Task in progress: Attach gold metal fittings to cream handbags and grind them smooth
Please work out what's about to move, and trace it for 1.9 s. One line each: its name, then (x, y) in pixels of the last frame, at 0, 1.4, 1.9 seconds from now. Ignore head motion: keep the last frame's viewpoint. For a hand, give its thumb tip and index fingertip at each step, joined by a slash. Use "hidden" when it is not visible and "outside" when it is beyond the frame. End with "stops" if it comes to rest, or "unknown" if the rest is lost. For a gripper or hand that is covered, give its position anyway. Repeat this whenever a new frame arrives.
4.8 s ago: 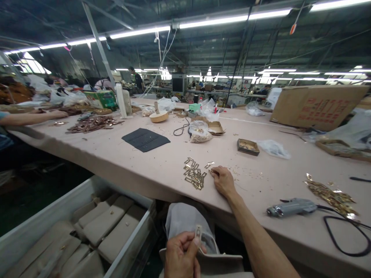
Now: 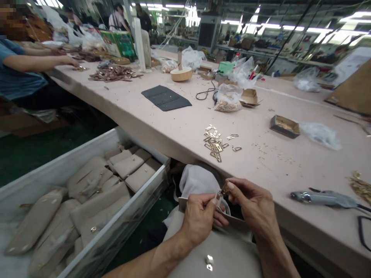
cream handbag: (212, 251) (208, 263) (207, 261)
gold metal fitting: (224, 190) (221, 204) (220, 205)
left hand: (221, 195)/(226, 206) (224, 207)/(231, 214) (223, 208)/(231, 211)
right hand: (228, 185)/(227, 181) (223, 198)/(222, 192) (224, 202)/(222, 197)

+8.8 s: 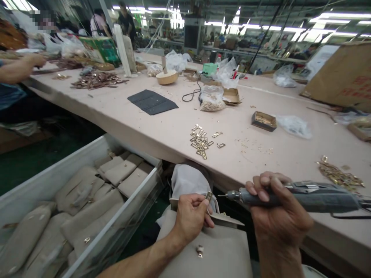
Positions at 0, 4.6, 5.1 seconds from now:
cream handbag: (209, 246) hidden (228, 225)
gold metal fitting: (209, 198) hidden (218, 193)
grey corded rotary tool: (293, 198) (317, 158) (347, 168)
right hand: (272, 181)/(275, 185) (324, 144)/(323, 151) (354, 155)/(359, 161)

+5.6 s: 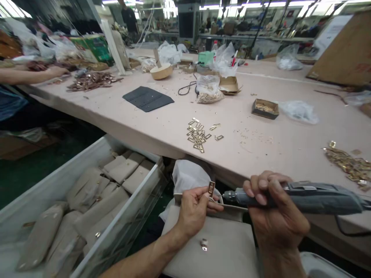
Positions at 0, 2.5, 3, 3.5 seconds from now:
cream handbag: (212, 243) (104, 167) hidden hidden
gold metal fitting: (211, 189) (57, 151) hidden hidden
grey corded rotary tool: (296, 198) hidden hidden (337, 180)
left hand: (213, 191)/(217, 193) (70, 146)/(72, 150) unknown

